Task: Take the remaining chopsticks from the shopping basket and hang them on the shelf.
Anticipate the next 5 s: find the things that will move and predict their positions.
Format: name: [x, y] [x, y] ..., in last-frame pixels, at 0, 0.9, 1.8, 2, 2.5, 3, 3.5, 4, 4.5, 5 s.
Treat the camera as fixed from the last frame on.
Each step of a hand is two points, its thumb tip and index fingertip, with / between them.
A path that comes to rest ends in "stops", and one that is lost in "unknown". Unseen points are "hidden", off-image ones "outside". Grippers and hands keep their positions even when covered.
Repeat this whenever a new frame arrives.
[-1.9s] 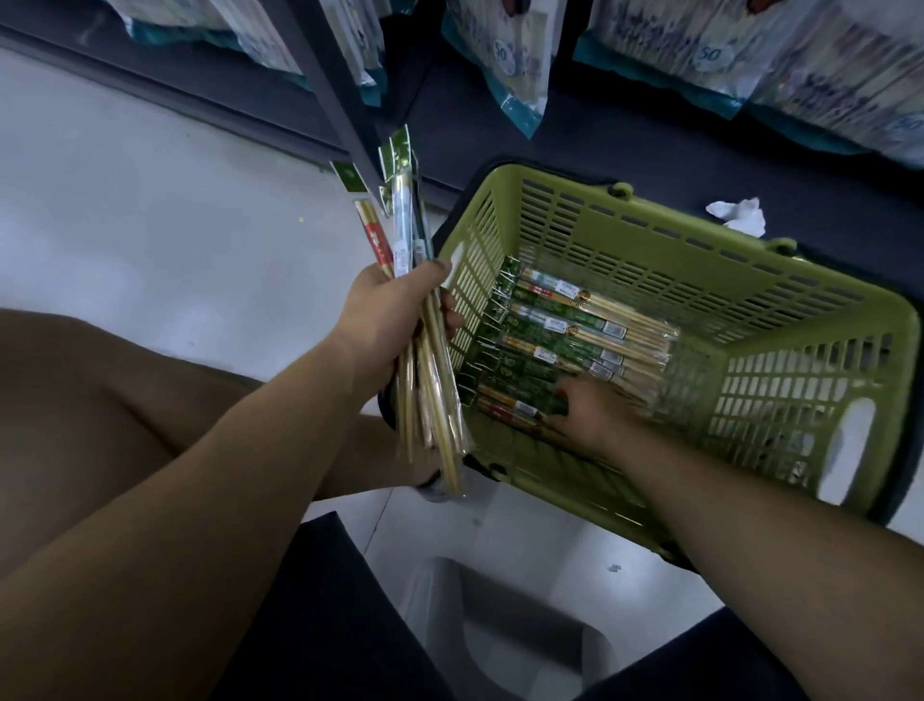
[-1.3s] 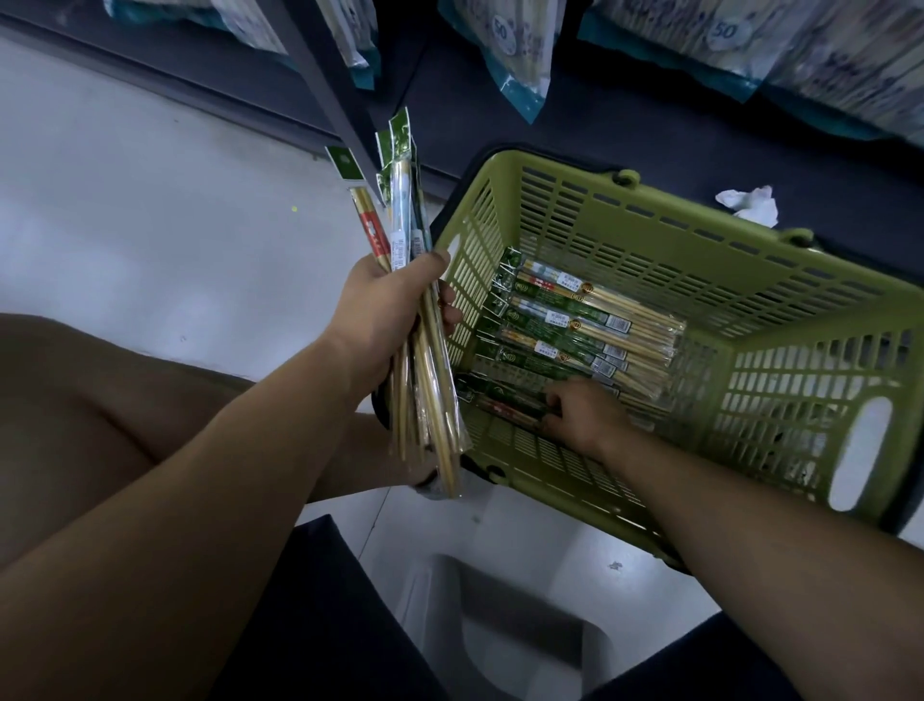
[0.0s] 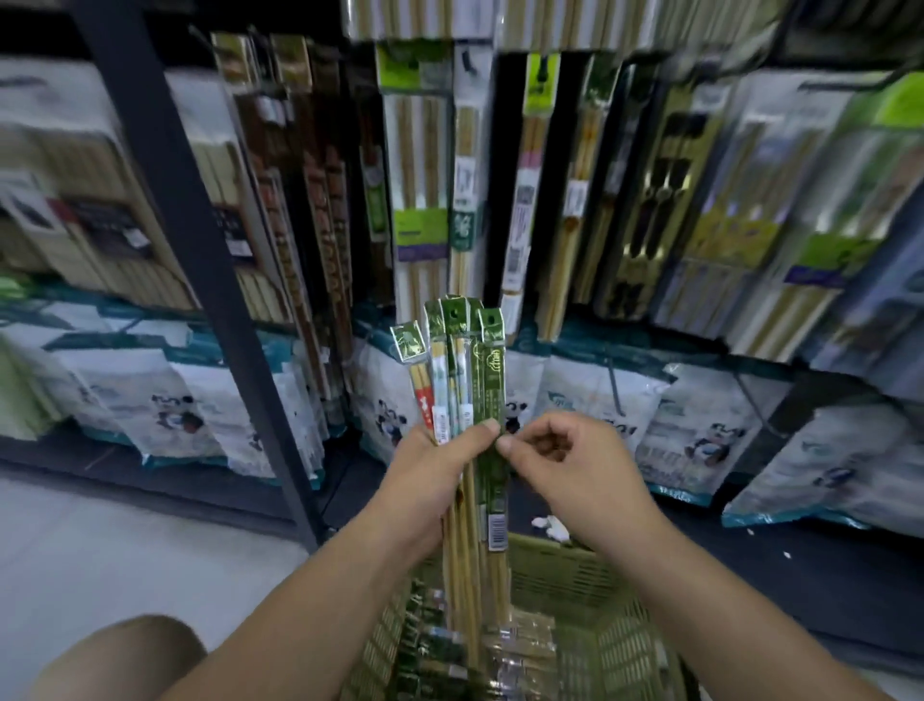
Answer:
red-label chopstick pack: [440, 470] [482, 295] [476, 294] [473, 285] [474, 294] [473, 299] [474, 295] [468, 309] stops
green chopstick pack: [494, 470] [582, 242] [570, 218] [571, 200] hidden hidden hidden hidden hidden hidden
green chopstick pack: hidden hidden [519, 287] [523, 278] [561, 244] [576, 242] [575, 196] hidden hidden hidden
green chopstick pack: hidden hidden hidden hidden hidden hidden [515, 288] [566, 279] [573, 246] [575, 221]
left hand: [499, 426]/[487, 431] [546, 251]/[526, 257] [538, 258]/[529, 261] [547, 244]/[532, 247] [543, 252]/[535, 246] [534, 259]/[526, 246] [546, 261]/[527, 245] [524, 260]/[524, 258] [529, 267]/[521, 262] [531, 267]/[522, 258]
right hand: [498, 439]/[510, 449] [631, 78]/[610, 97] [611, 91]/[595, 129] [597, 104]/[586, 159] [602, 92]/[582, 116] [619, 83]/[603, 129] [528, 158]/[530, 183] [598, 124]/[586, 154] [623, 72]/[608, 125] [611, 96]/[600, 138]

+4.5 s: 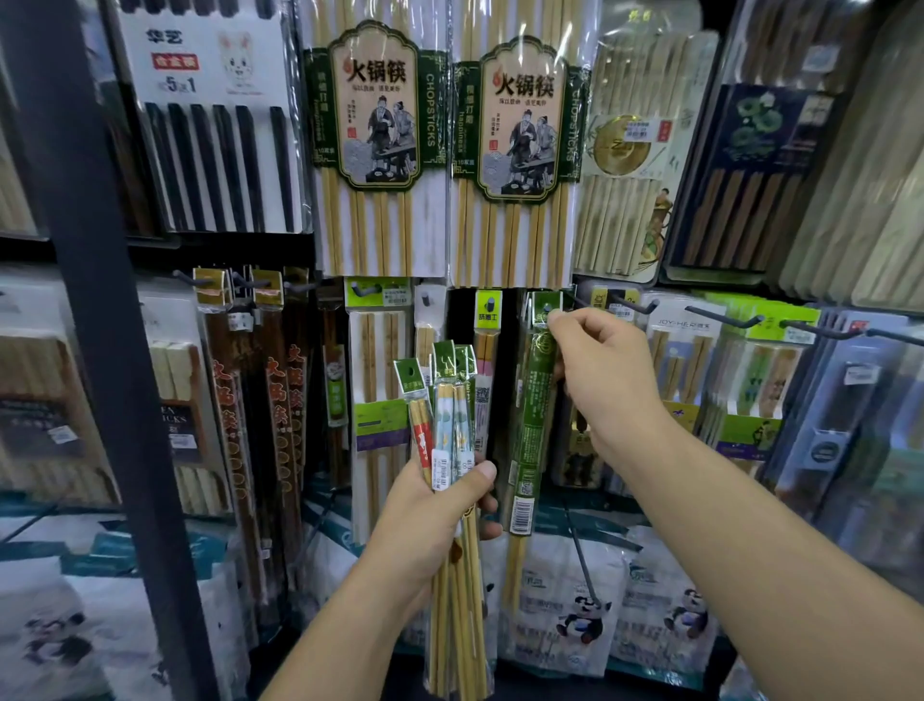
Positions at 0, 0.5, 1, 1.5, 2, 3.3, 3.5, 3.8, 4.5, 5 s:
green chopstick pack: [530, 448] [529, 422] [528, 409] [531, 395] hidden hidden hidden hidden hidden hidden
green chopstick pack: hidden hidden hidden [501, 489] [524, 443] [537, 424] [532, 413] [529, 419] hidden hidden
blue-patterned chopstick pack: hidden hidden hidden hidden [457, 509] [470, 521] [468, 520] [482, 524] [533, 450] [527, 424]
left hand: [490, 467]/[482, 458] [493, 468]/[482, 456] [500, 468]/[492, 458] [507, 469]/[507, 459] [477, 458]/[472, 464] [497, 474]/[488, 457] [496, 475]/[480, 465] [519, 488]/[504, 467] [482, 452]/[481, 490] [452, 428]/[484, 464]
right hand: [554, 310]/[548, 347] [546, 323]/[542, 353] [549, 326]/[554, 360] [516, 360]/[506, 383] [545, 325]/[535, 350] [557, 310]/[560, 358] [558, 327]/[559, 364] [489, 375]/[485, 396] [554, 315]/[544, 345] [535, 355]/[535, 392]

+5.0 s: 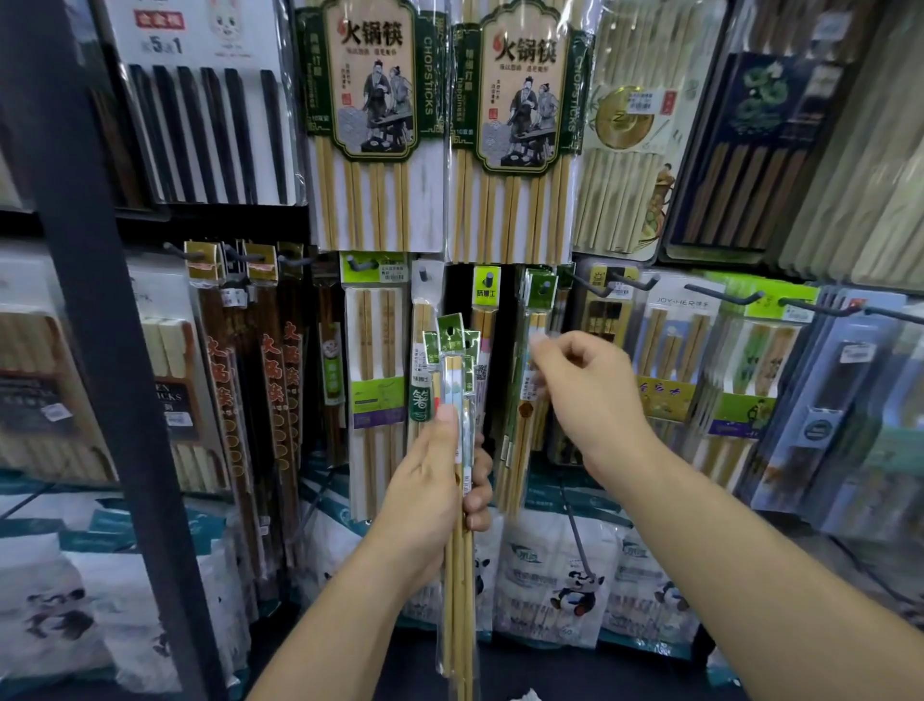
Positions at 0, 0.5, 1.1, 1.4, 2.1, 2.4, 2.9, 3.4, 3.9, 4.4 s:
red-label chopstick pack: [446, 491] [462, 495] [469, 495] [479, 496] [482, 496] [495, 500] [478, 497] [477, 501] [483, 497] [490, 499]
blue-patterned chopstick pack: hidden [485, 488] [586, 422] [582, 411] [589, 394] [585, 395] [585, 395] hidden hidden hidden
blue-patterned chopstick pack: hidden hidden [476, 510] [484, 509] [492, 511] [509, 508] [549, 463] [572, 424] [591, 384] [579, 422]
blue-patterned chopstick pack: hidden hidden hidden hidden hidden hidden [492, 487] [491, 487] [501, 483] [562, 414]
left hand: [450, 404]/[482, 440] [500, 415]/[509, 439] [483, 417]/[499, 449] [493, 417]/[510, 450] [496, 425]/[517, 443] [521, 425]/[539, 439] [492, 417]/[518, 438] [492, 421]/[508, 440] [503, 429]/[523, 438] [510, 429]/[536, 432]
right hand: [533, 331]/[533, 369] [490, 373]/[501, 392] [616, 294]/[601, 334] [618, 291]/[625, 331] [612, 317]/[611, 347] [523, 379]/[525, 393] [589, 319]/[566, 342] [625, 282]/[619, 325] [618, 308]/[618, 344] [618, 290]/[600, 329]

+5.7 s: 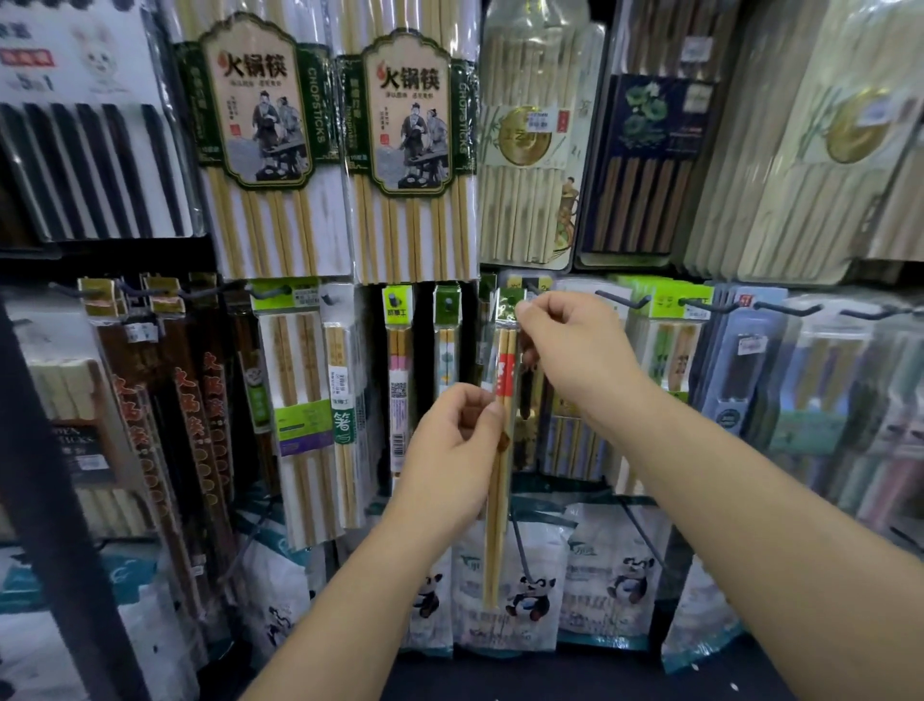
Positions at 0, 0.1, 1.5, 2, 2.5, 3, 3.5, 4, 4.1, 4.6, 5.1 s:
red-label chopstick pack: [500, 441] [504, 430] [495, 396] stops
left hand: [496, 399]/[506, 408] [498, 396]/[508, 406] [496, 347]/[494, 358] [481, 539]/[486, 533] outside outside outside outside outside outside outside
right hand: [522, 299]/[519, 336] [520, 297]/[524, 336] [503, 371]/[491, 354] [524, 547]/[513, 558] outside outside outside outside outside outside outside

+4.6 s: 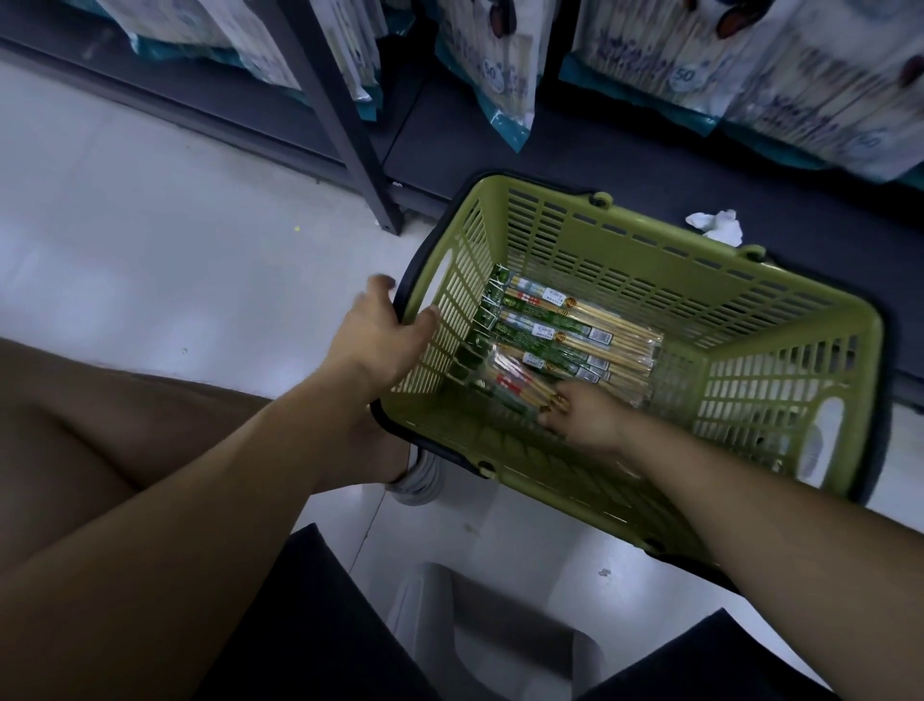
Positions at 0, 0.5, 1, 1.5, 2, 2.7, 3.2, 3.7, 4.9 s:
bunch of red-label chopstick packs: [546, 402] [464, 329] [427, 316] [426, 312] [462, 325] hidden hidden hidden hidden
orange-patterned chopstick pack: hidden hidden [539, 364] [551, 375] [561, 298] hidden hidden hidden hidden
left hand: [431, 306]/[400, 293] [461, 276]/[479, 301] [422, 256]/[426, 281] [420, 258]/[428, 283] [484, 251]/[493, 277] unknown
right hand: [537, 418]/[544, 414] [449, 353]/[447, 330] [555, 394]/[560, 344] [557, 394]/[557, 365] [528, 309]/[547, 312] unknown

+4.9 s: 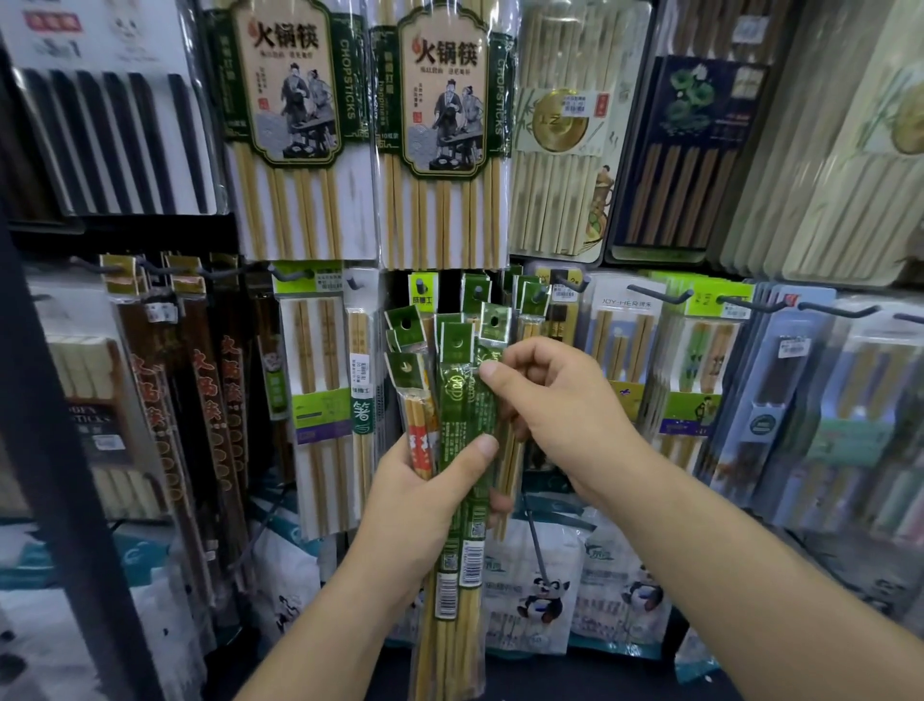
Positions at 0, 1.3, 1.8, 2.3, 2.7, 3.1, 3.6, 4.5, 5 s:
bunch of red-label chopstick packs: [427, 506] [427, 508] [423, 505] [422, 491] [417, 488] [418, 487] [419, 488] [430, 499] [427, 496]
green chopstick pack: [479, 491] [508, 398] [508, 398] [508, 398] hidden hidden hidden hidden hidden
green chopstick pack: hidden [475, 500] [517, 438] [522, 408] [515, 406] [515, 406] [515, 406] hidden hidden
green chopstick pack: [452, 499] [448, 501] [442, 497] [443, 505] [443, 509] [522, 456] [547, 463] [512, 416] hidden
green chopstick pack: hidden hidden hidden hidden hidden [435, 501] [438, 502] [457, 513] [530, 441]
left hand: [488, 438]/[485, 430] [486, 436]/[483, 427] [473, 426]/[466, 462] [484, 444]/[470, 463] [457, 422]/[475, 443] [447, 418]/[444, 462] [452, 422]/[449, 465] [479, 429]/[490, 436] [464, 427]/[464, 463]
right hand: [483, 362]/[492, 373] [490, 362]/[483, 387] [551, 296]/[539, 325] [540, 311]/[558, 352] [451, 376]/[472, 405] [546, 306]/[530, 334] [553, 309]/[567, 352] [483, 359]/[473, 393] [552, 297]/[564, 344]

